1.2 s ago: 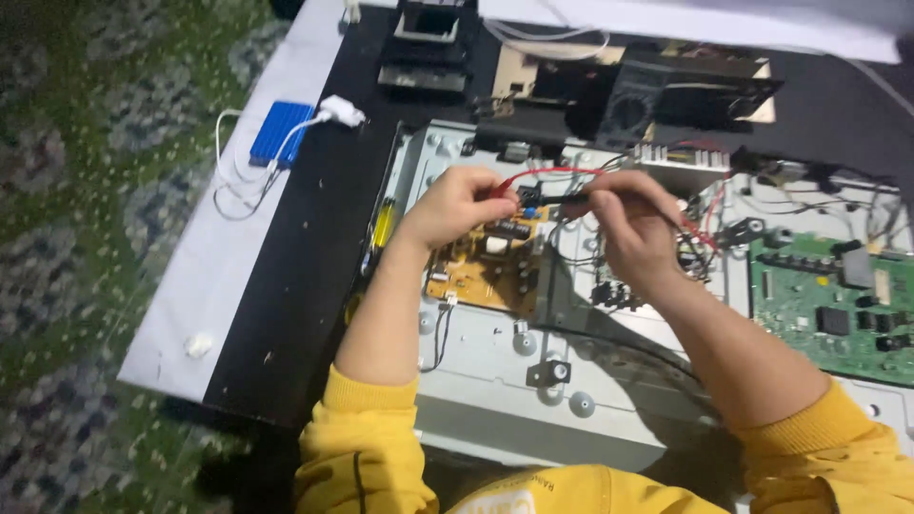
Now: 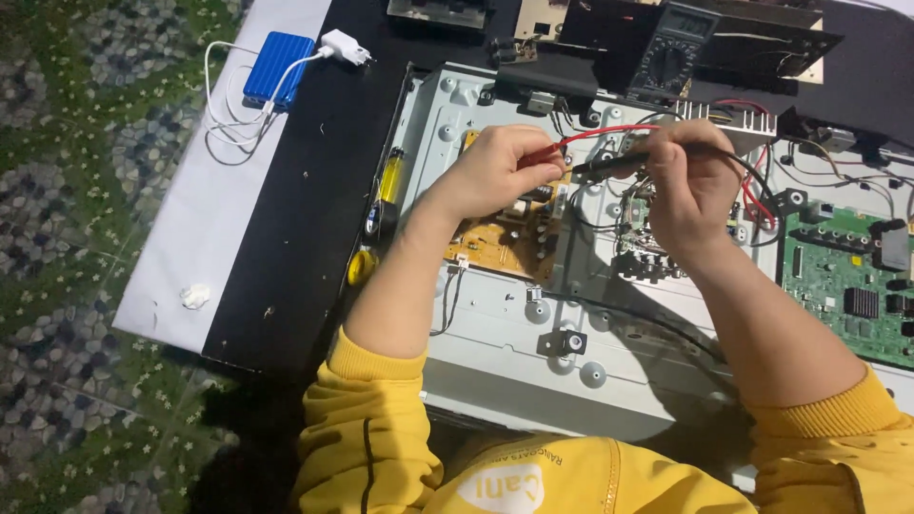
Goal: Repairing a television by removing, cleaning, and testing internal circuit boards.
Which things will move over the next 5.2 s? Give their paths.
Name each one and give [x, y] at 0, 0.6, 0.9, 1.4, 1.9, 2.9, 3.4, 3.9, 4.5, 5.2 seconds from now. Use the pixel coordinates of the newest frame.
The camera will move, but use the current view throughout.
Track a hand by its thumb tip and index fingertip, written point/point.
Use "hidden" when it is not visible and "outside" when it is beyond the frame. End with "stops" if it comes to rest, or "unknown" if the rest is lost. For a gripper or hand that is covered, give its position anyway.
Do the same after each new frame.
red multimeter probe: [537, 154] [565, 154] [535, 146] [505, 191] stops
black multimeter probe: [617, 164] [642, 150] [606, 182] [550, 219] [544, 241] [522, 268] [522, 266] [521, 265] [536, 264] [534, 264]
left hand: [562, 168]/[557, 176] [587, 157]/[583, 165] [552, 156]/[559, 164] [529, 182]/[517, 185] [536, 180]/[517, 186] [539, 187]/[518, 190] [541, 190]/[516, 190] [540, 191]/[519, 194] [541, 188]/[522, 190] [531, 197]/[512, 195]
right hand: [648, 141]/[634, 149] [703, 125]/[686, 133] [643, 157]/[637, 162] [544, 218]/[548, 218] [534, 242]/[537, 238] [517, 284]/[529, 279] [518, 280]/[530, 278] [521, 278]/[530, 274] [539, 270]/[543, 262] [530, 269]/[537, 260]

